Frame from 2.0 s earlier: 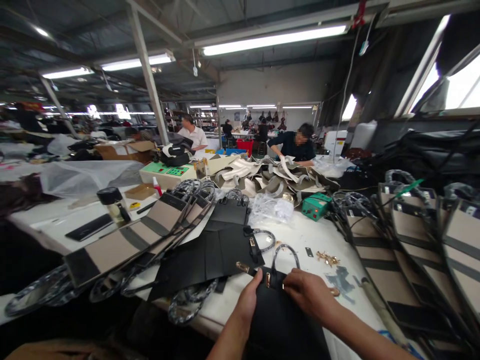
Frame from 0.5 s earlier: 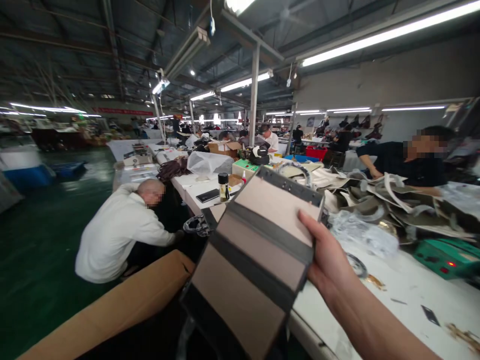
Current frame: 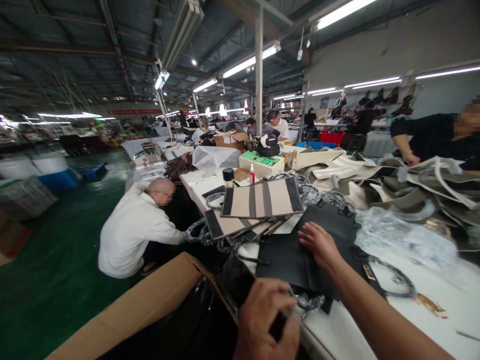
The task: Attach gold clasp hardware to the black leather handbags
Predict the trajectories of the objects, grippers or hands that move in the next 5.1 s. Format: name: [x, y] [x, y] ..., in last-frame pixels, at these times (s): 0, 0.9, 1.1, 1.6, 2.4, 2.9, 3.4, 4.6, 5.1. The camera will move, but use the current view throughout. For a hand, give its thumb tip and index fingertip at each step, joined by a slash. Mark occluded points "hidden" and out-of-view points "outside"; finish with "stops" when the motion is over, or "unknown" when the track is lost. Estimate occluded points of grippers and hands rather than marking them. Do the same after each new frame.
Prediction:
black handbag panel with beige lining: [260, 198] [256, 205] [257, 201] [258, 188] [251, 201] [246, 202] stops
left hand: [283, 299]/[287, 286] [219, 211]/[213, 208] [222, 214]/[218, 209] [230, 212]/[232, 205] [253, 238]/[255, 225] [338, 316]/[341, 291] [360, 321]/[358, 296] stops
right hand: [304, 224]/[306, 221] [291, 199]/[293, 195] [289, 184]/[290, 179] [287, 167]/[286, 163] [308, 202]/[307, 197] [434, 339]/[426, 326] [441, 344]/[431, 333] [438, 343]/[427, 333] [437, 342]/[426, 332]

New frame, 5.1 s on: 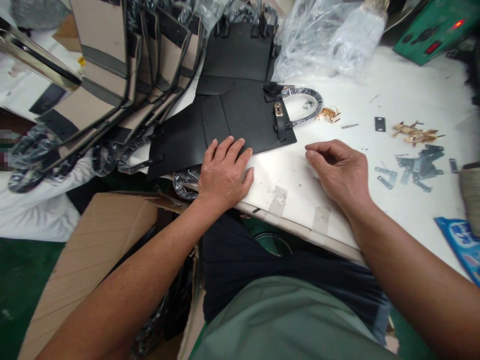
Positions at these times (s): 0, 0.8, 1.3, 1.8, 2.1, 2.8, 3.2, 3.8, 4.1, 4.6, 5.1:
black handbag panel with beige lining: [219, 124] [219, 124] [219, 151] [269, 180] [285, 180] [280, 182] [286, 194] [293, 211] [283, 204] [283, 207] [290, 205]
left hand: [252, 172]/[254, 152] [248, 150]/[260, 133] [281, 179]/[306, 168] [297, 101]/[267, 60] [316, 116]/[324, 71] [312, 61]/[294, 95] [297, 89]/[297, 124] [271, 131]/[275, 145] [262, 129]/[270, 140] stops
right hand: [311, 155]/[306, 151] [319, 149]/[306, 152] [380, 135]/[338, 112] [413, 143]/[357, 119] [419, 125]/[372, 111] [409, 127]/[356, 117] [377, 118]/[357, 114] [361, 132]/[350, 121] [407, 123]/[371, 128] [358, 135]/[342, 144] [328, 114]/[333, 115]

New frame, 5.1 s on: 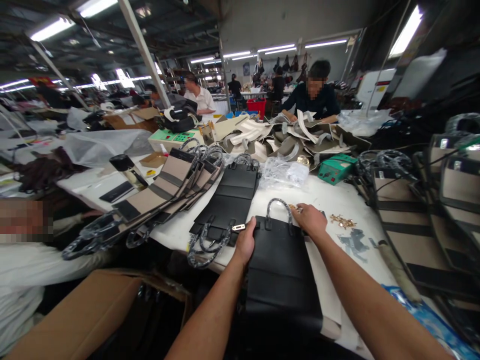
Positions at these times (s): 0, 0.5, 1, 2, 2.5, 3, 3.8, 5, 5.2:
black handbag panel with beige lining: [281, 278] [280, 281] [277, 281] [276, 287] [276, 283] [276, 281] [278, 283] [280, 286] [282, 286]
small gold strap loop: [295, 208] [290, 207] [265, 228] [264, 228] [267, 232] [266, 231] [271, 233] stops
left hand: [254, 217]/[260, 223] [251, 218]/[262, 226] [249, 220]/[260, 228] [253, 221]/[262, 231] [255, 221]/[261, 234] [254, 221]/[261, 233] [257, 221]/[260, 237] [261, 224]/[262, 240] [265, 225]/[268, 239]
right hand: [292, 208]/[296, 208] [287, 207]/[291, 203] [265, 227]/[266, 223] [264, 229]/[263, 225] [267, 233]/[269, 229] [268, 231]/[269, 226] [272, 235]/[273, 231] stops

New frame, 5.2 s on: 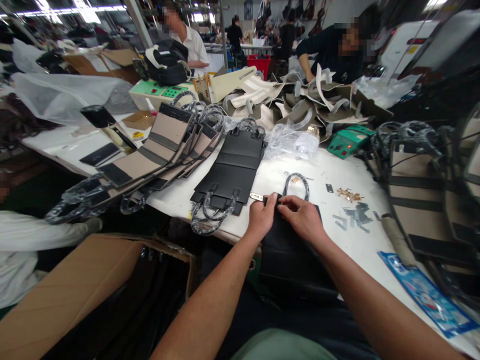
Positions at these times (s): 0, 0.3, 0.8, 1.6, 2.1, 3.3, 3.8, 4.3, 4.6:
black handbag panel with beige lining: [289, 252] [290, 252] [292, 253] [293, 251] [298, 252] [284, 254] [284, 259] [284, 263] [283, 264]
small gold strap loop: [278, 204] [279, 204] [280, 203] [278, 200] [273, 199] [264, 203] [261, 206] [258, 209] [259, 212]
small gold strap loop: hidden hidden hidden hidden hidden [321, 186] [299, 208] [274, 197] [299, 205]
left hand: [274, 195]/[275, 209] [275, 196]/[278, 206] [275, 197]/[277, 208] [273, 195]/[277, 201] [266, 191]/[267, 193] [268, 195]/[276, 208] [260, 198]/[268, 207] [257, 199]/[264, 201] [259, 202]/[262, 202]
right hand: [281, 206]/[279, 202] [281, 206]/[280, 204] [282, 205]/[278, 204] [280, 204]/[279, 202] [321, 186]/[312, 193] [328, 183]/[320, 188] [302, 212]/[299, 211] [275, 196]/[273, 195] [301, 208]/[299, 209]

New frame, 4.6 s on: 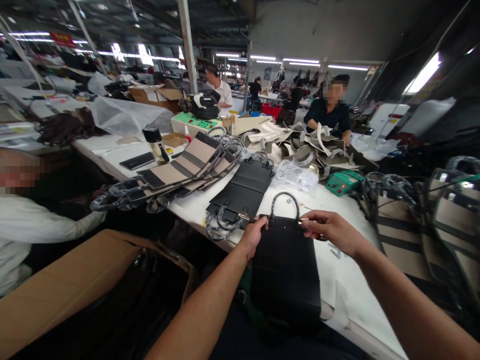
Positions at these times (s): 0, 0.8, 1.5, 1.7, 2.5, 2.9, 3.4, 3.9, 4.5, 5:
black handbag panel with beige lining: [284, 273] [287, 265] [288, 268] [288, 268] [287, 267] [286, 267] [287, 268] [290, 265] [291, 260] [288, 252]
small gold strap loop: [301, 222] [310, 230] [313, 240] [312, 239] [306, 239] [308, 237] [306, 238] [309, 240] [308, 237] [311, 242]
left hand: [268, 217]/[269, 218] [273, 219]/[273, 217] [274, 221]/[273, 218] [274, 220]/[276, 219] [272, 222]/[283, 224] [274, 227]/[283, 225] [277, 229]/[286, 226] [273, 226]/[285, 226] stops
right hand: [302, 223]/[301, 226] [313, 235]/[310, 237] [315, 244]/[311, 241] [313, 242]/[310, 241] [307, 243]/[304, 237] [307, 242]/[301, 239] [304, 241]/[300, 240] [311, 243]/[304, 235] [309, 241]/[308, 239] [312, 253]/[309, 243]

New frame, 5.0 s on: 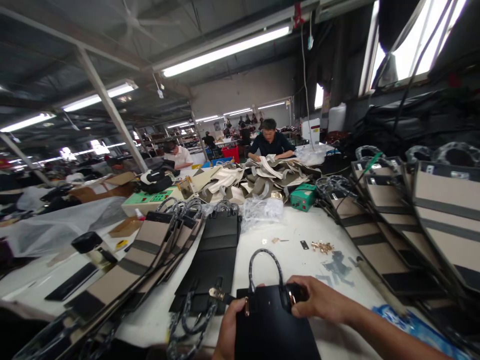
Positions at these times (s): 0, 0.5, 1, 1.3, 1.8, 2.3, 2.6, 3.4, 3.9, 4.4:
black handbag panel with beige lining: [274, 333] outside [280, 344] [283, 349] outside outside outside outside stops
small gold strap loop: [247, 307] [252, 308] [242, 289] [247, 292] [256, 302] hidden hidden hidden hidden hidden
small gold strap loop: [293, 301] [294, 301] [281, 277] [288, 284] hidden hidden hidden hidden hidden hidden
small gold clasp piece: hidden hidden [318, 246] [320, 247] [278, 276] [259, 285] [257, 289] [260, 288] stops
left hand: [249, 297]/[263, 288] [257, 302]/[271, 302] [246, 285]/[256, 288] [244, 280]/[251, 274] [250, 285]/[258, 284] [261, 296]/[257, 282] [260, 293]/[259, 284] [263, 294]/[259, 284] stops
right hand: [297, 318]/[293, 302] [294, 308]/[291, 302] [321, 251]/[320, 249] [325, 251]/[323, 252] [279, 270]/[281, 274] [256, 282]/[260, 289] [257, 285]/[258, 289] [261, 288]/[264, 292] [261, 292]/[264, 292] [263, 293]/[267, 296]

